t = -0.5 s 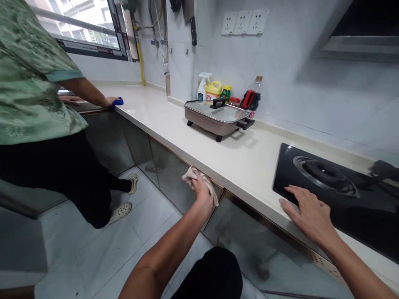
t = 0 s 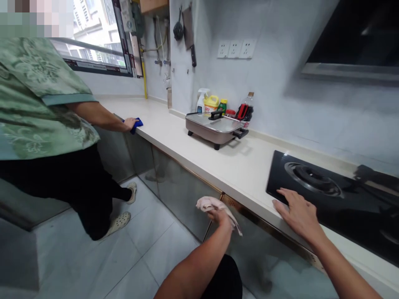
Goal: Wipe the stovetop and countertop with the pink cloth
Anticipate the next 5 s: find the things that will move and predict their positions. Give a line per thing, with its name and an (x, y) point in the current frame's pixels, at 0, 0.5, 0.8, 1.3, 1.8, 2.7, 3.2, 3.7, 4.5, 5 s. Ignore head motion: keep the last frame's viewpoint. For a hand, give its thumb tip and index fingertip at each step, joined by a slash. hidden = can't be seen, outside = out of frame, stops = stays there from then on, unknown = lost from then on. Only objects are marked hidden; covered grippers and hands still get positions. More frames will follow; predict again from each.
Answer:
pink cloth: hidden (214, 200) (214, 163) (221, 171) (226, 164) (243, 189) (194, 157) (243, 195) (198, 171) (189, 156)
right hand: (277, 200)/(275, 192) (276, 198)/(272, 190) (277, 197)/(272, 189) (276, 197)/(270, 189) (345, 244)/(338, 226) (350, 244)/(341, 227) (348, 244)/(340, 226) (348, 247)/(341, 226) (344, 249)/(337, 227) (342, 250)/(336, 230)

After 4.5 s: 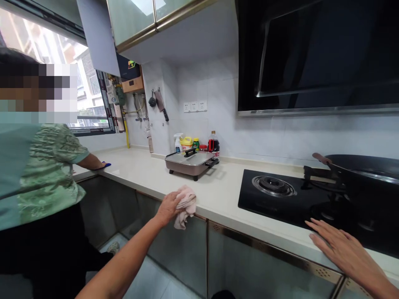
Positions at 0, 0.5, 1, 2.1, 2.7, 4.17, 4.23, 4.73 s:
pink cloth: (184, 205) (174, 194) (204, 203) (222, 208) (220, 207) (267, 222) (266, 222) (385, 261)
left hand: (183, 208)/(186, 196) (178, 187)/(176, 185) (209, 196)/(209, 189) (230, 229)/(239, 218) (198, 184)/(200, 185) (242, 199)/(239, 196) stops

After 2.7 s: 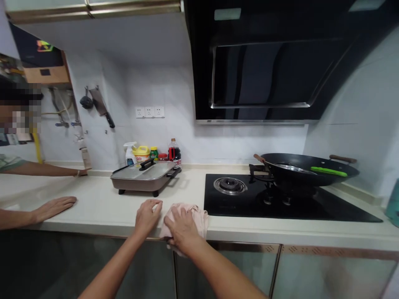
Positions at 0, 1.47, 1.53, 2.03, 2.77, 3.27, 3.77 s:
pink cloth: (187, 223) (231, 225) (230, 225) (302, 228) (329, 222) (267, 218) (252, 199)
left hand: (161, 204)/(163, 204) (208, 208)/(205, 205) stops
right hand: (168, 243)/(167, 219) (220, 236)/(215, 217) (222, 235)/(216, 218) (311, 248)/(290, 220) (313, 216)/(309, 213) (255, 215)/(255, 212) (239, 192)/(244, 191)

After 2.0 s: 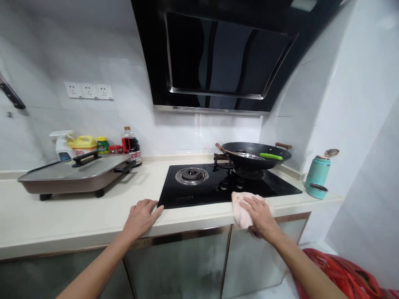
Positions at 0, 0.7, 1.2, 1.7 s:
pink cloth: (248, 209) (268, 200) (220, 205) (210, 189)
right hand: (254, 225)/(240, 204) (258, 197)/(256, 195) (209, 205)/(210, 202) (198, 184)/(204, 182)

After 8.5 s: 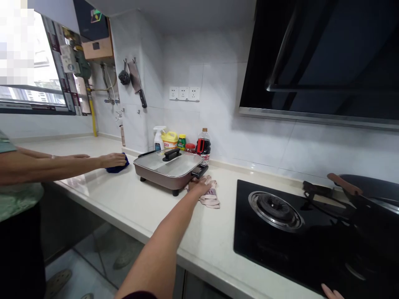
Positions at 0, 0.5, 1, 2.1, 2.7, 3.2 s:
pink cloth: (207, 193) (194, 219) (133, 211) (135, 224) (226, 274) (253, 218)
left hand: (212, 184)/(207, 179) (205, 213)/(202, 201) (144, 200)/(143, 193) (132, 243)/(140, 214) outside/(229, 265) (262, 239)/(250, 200)

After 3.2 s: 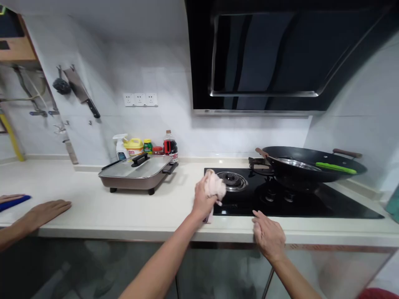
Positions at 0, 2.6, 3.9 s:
pink cloth: (213, 189) (252, 180) (233, 211)
left hand: (219, 200)/(210, 179) (261, 183)/(259, 179) (211, 196)/(210, 187)
right hand: (258, 222)/(252, 219) (282, 230)/(277, 223) (217, 212)/(215, 201)

